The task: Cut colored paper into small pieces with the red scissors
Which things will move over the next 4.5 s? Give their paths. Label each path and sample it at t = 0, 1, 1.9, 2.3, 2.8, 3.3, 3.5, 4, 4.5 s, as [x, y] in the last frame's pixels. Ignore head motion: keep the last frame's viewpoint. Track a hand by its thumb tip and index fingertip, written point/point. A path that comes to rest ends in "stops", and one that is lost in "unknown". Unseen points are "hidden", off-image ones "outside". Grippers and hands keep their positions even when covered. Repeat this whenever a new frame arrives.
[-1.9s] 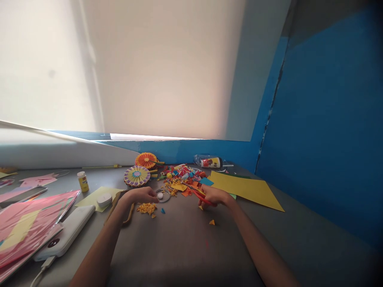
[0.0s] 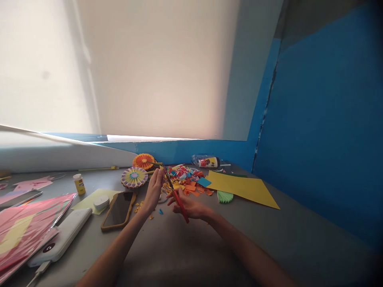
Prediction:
scissors with red and yellow handles: [175, 195] [178, 193] [179, 191] [179, 192] [204, 183] [202, 191] [203, 190] [201, 188] [196, 176]
small yellow paper piece: [209, 222] [209, 222] [209, 222] [209, 222] [209, 222] [209, 222] [204, 216] [192, 203] [181, 191]
left hand: [163, 170]/[166, 176] [170, 176]/[172, 180] [165, 172]/[164, 181] [163, 171]/[161, 180] [153, 195]/[146, 200] [203, 217]/[206, 210] [213, 224]/[216, 225] [205, 225]/[204, 221] [187, 190]/[183, 194]
right hand: [170, 209]/[172, 198] [177, 183]/[179, 195] [178, 184]/[180, 193] [176, 190]/[180, 197] [197, 193]/[203, 184] [195, 191]/[201, 190] [195, 187]/[201, 185] [195, 187]/[203, 184] [191, 175]/[193, 181]

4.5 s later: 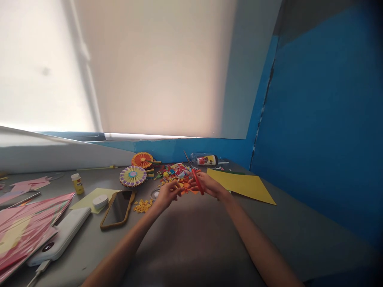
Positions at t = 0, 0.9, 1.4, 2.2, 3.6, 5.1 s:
scissors with red and yellow handles: [194, 174] [190, 173] [189, 172] [177, 190] stops
small yellow paper piece: [180, 188] [176, 180] [174, 177] [166, 170] [167, 172] [163, 171]
left hand: [185, 187]/[181, 191] [177, 180]/[180, 177] [175, 179]/[175, 178] [167, 171]/[168, 176] [170, 173]/[170, 180] [163, 169]/[163, 177]
right hand: [190, 173]/[191, 179] [187, 173]/[183, 175] [187, 171]/[182, 172] [170, 196]/[176, 192] [175, 182]/[177, 195] [175, 188]/[182, 194]

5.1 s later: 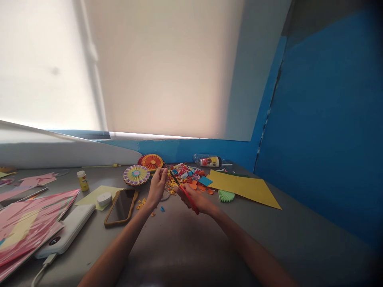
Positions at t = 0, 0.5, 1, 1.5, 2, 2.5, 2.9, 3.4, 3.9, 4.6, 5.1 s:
scissors with red and yellow handles: [183, 190] [182, 190] [196, 181] [205, 220] stops
orange paper strip: hidden hidden hidden hidden hidden [190, 183] [179, 191] [175, 190] [174, 193] [173, 193] [177, 195]
right hand: [178, 189]/[185, 194] [180, 184]/[184, 193] [187, 180]/[195, 179] [208, 212]/[205, 206] [189, 193]/[186, 185] [194, 176]/[193, 173] [188, 180]/[186, 177] [196, 168]/[197, 166] [184, 186]/[180, 182] [183, 188]/[178, 187] [181, 185]/[182, 190]

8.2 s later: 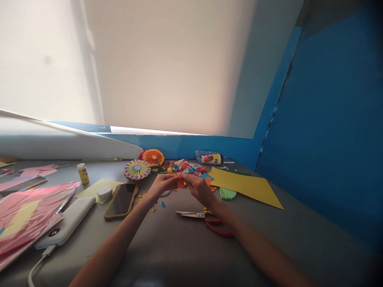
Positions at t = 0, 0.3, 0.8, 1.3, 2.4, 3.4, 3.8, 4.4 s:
blue paper rectangle: [206, 176] [206, 176] [206, 176] [206, 176] [206, 176] [206, 176] [206, 176] [203, 168]
left hand: [179, 177]/[183, 179] [178, 176]/[182, 176] [178, 174]/[182, 173] [179, 175]/[182, 175] [181, 177]/[181, 177] [169, 183]/[176, 179] [160, 184]/[171, 174] [164, 181]/[174, 176]
right hand: [186, 181]/[177, 175] [189, 181]/[177, 172] [189, 180]/[178, 170] [186, 180]/[180, 170] [184, 174]/[182, 178] [199, 177]/[207, 181] [201, 168]/[201, 168] [199, 177]/[196, 166]

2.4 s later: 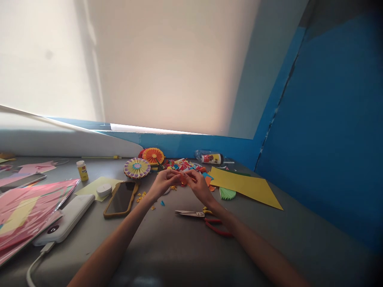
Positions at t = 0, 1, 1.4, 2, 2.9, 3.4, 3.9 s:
blue paper rectangle: [206, 175] [206, 175] [206, 175] [203, 168] [200, 161] [193, 163] [188, 164]
left hand: [182, 176]/[181, 176] [169, 182]/[176, 178] [160, 183]/[171, 173] [164, 180]/[174, 175] [167, 180]/[175, 176] stops
right hand: [185, 173]/[183, 177] [199, 176]/[207, 181] [201, 168]/[201, 167] [198, 176]/[196, 165] [202, 163]/[203, 155] unknown

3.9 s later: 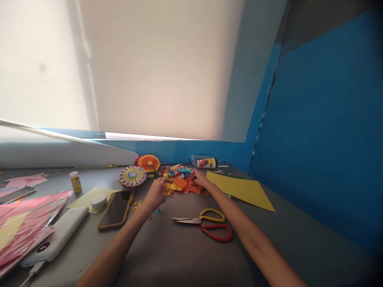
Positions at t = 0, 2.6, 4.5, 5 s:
bunch of multicolored paper scraps: [182, 175] [189, 169] [184, 178] [184, 178]
right hand: [192, 181]/[191, 170] [193, 159]/[193, 160] [186, 167]/[185, 161] [214, 187]/[211, 179]

